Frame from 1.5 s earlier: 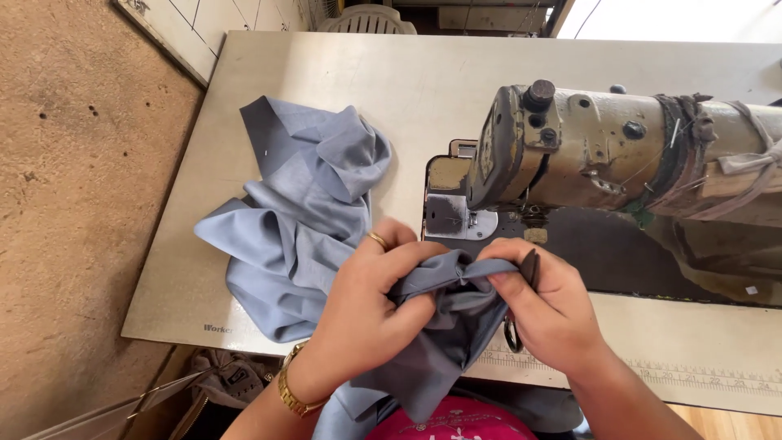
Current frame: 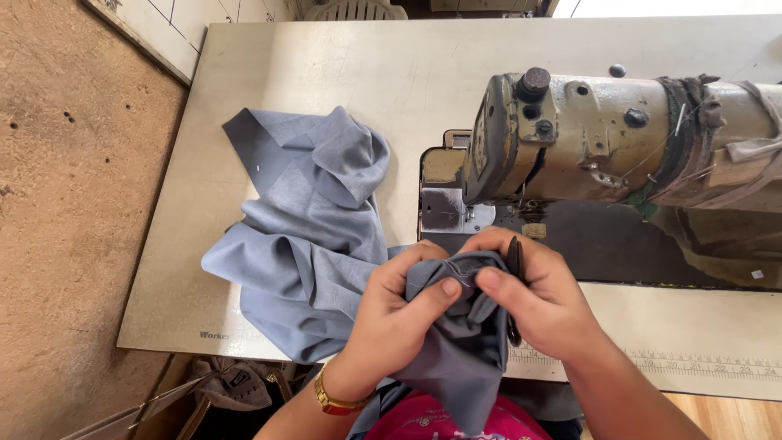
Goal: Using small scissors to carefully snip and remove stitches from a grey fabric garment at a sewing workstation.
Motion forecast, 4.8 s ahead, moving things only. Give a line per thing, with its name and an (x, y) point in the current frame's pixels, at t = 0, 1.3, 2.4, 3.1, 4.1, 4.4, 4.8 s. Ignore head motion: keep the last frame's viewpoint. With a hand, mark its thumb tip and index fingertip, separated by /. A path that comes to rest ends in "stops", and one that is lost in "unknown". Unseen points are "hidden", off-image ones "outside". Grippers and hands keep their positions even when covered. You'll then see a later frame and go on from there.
black-handled scissors: (514, 293) (565, 308) (641, 345) (636, 339) (631, 335) (524, 279) (598, 299)
left hand: (454, 281)/(446, 287) (455, 288)/(447, 290) (461, 286)/(455, 276) (465, 287)/(457, 275) (464, 300)/(450, 298) (462, 300)/(455, 313) (442, 282)/(440, 292)
right hand: (487, 271)/(467, 262) (569, 311)/(516, 287) (504, 292)/(476, 264) (507, 303)/(470, 273) (482, 292)/(473, 286) (486, 287)/(483, 290) (516, 278)/(499, 259)

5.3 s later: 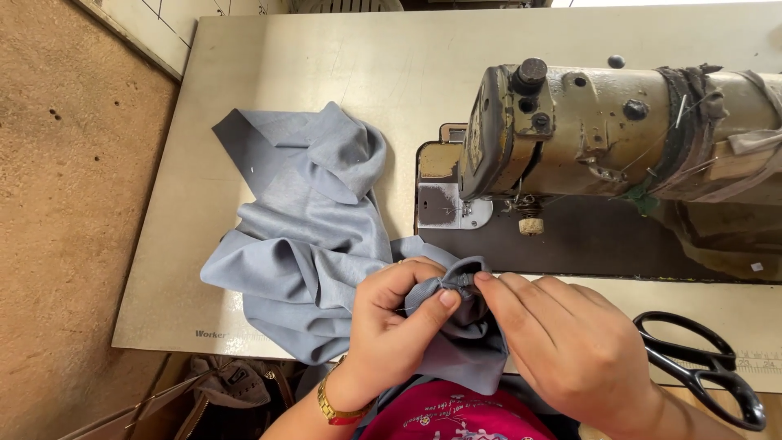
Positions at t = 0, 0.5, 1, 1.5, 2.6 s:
black-handled scissors: (654, 350) (656, 346) (656, 334) (636, 325) (661, 363)
left hand: (455, 289)/(449, 298) (462, 300)/(462, 299) (467, 300)/(464, 307) (467, 314)/(449, 322) (456, 292)/(448, 304)
right hand: (503, 312)/(485, 275) (500, 317)/(486, 284) (503, 307)/(492, 292) (494, 304)/(497, 311) (522, 309)/(481, 273)

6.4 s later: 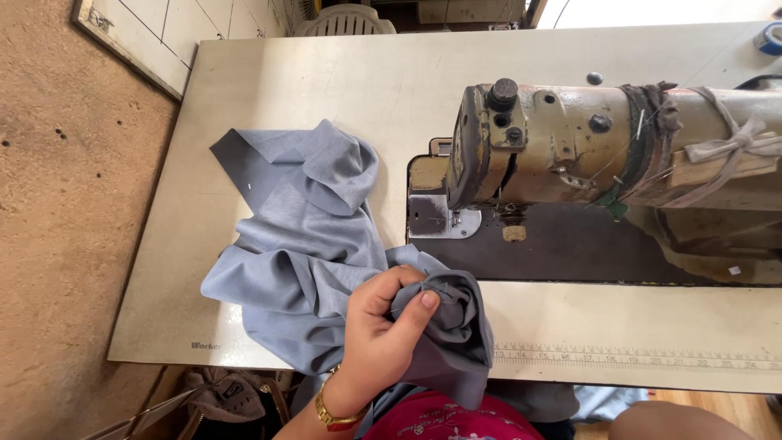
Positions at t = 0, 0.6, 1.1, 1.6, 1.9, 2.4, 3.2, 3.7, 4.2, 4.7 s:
black-handled scissors: hidden hidden (550, 339) (617, 352) (607, 345) (600, 335) (597, 337) (515, 309) (512, 298) (505, 280)
left hand: (432, 293)/(426, 303) (435, 295)/(428, 305) (429, 294)/(423, 299) (439, 295)/(433, 303) (440, 297)/(435, 306) (439, 298)/(433, 303) (443, 310)/(433, 322) (448, 317)/(438, 328) (457, 317)/(437, 309) (436, 288)/(436, 296)

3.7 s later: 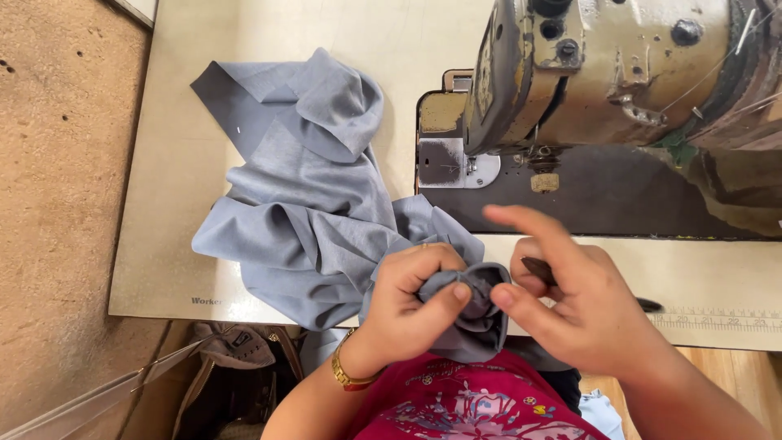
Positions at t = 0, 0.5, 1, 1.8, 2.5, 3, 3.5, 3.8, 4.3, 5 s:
black-handled scissors: (542, 271) (539, 259) (533, 239) (608, 312) (616, 306) (609, 311) (620, 283) (546, 222) (612, 298) (617, 310)
left hand: (465, 281)/(454, 293) (479, 285)/(455, 274) (454, 250)/(453, 258) (431, 227)/(427, 232) (434, 237)/(436, 237) (434, 239)/(437, 237) (454, 256)/(448, 261) (442, 238)/(439, 244) (426, 234)/(423, 236) (434, 250)/(432, 249)
right hand: (497, 290)/(483, 236) (492, 262)/(495, 265) (500, 247)/(500, 215) (485, 246)/(458, 210) (491, 245)/(462, 219) (484, 251)/(458, 225) (486, 244)/(483, 241) (511, 228)/(502, 204) (484, 251)/(463, 231) (482, 253)/(465, 228)

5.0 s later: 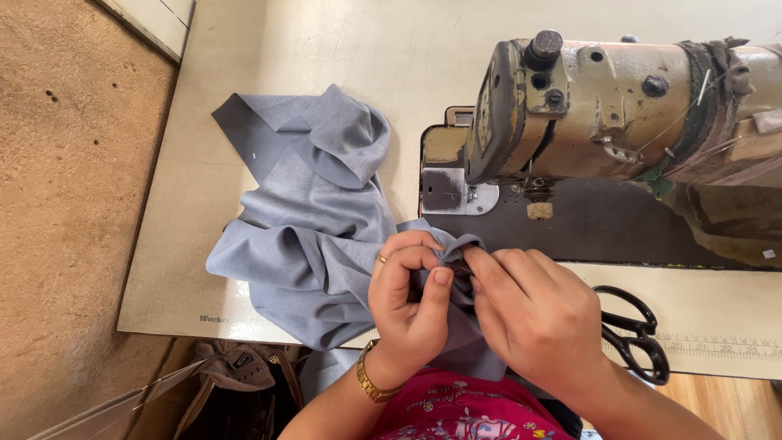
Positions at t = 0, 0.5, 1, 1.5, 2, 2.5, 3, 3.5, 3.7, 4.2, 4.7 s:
black-handled scissors: (610, 326) (613, 326) (623, 317) (627, 325) (622, 316) (623, 321) (634, 323) (540, 290) (546, 255) (640, 316) (656, 336)
left hand: (440, 268)/(438, 268) (444, 269)/(441, 272) (449, 271)/(447, 273) (445, 266)/(443, 268) (446, 266)/(441, 268) (448, 272)/(449, 272) (453, 276)/(450, 276) (472, 288)/(465, 295) (465, 284)/(460, 291) (439, 272)/(437, 275) (447, 278)/(444, 281)
right hand: (484, 272)/(468, 249) (487, 281)/(469, 252) (489, 277)/(475, 269) (490, 278)/(476, 261) (492, 274)/(482, 255) (491, 282)/(483, 268) (491, 278)/(486, 278) (495, 278)/(496, 283) (493, 271)/(501, 248) (511, 288)/(482, 262) (510, 292)/(481, 255)

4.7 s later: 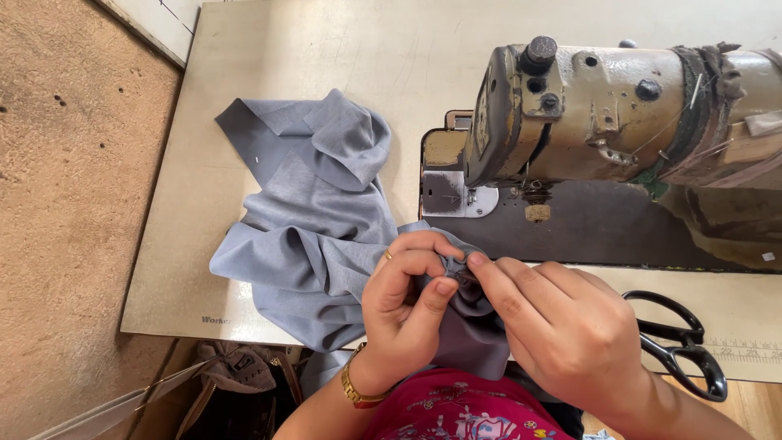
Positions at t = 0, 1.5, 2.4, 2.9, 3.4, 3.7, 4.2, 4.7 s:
black-handled scissors: (650, 336) (649, 333) (660, 360) (529, 328) (630, 338) (628, 342) (635, 340) (644, 345)
left hand: (445, 279)/(442, 282) (468, 300)/(464, 303) (450, 276)/(445, 279) (449, 275)/(447, 281) (445, 276)/(444, 279) (447, 278)/(446, 281) (450, 278)/(450, 281) (453, 277)/(454, 279)
right hand: (507, 292)/(478, 257) (486, 302)/(480, 284) (514, 311)/(491, 281) (537, 328)/(496, 273) (500, 294)/(485, 272) (492, 290)/(481, 265) (495, 293)/(480, 264) (500, 284)/(482, 263)

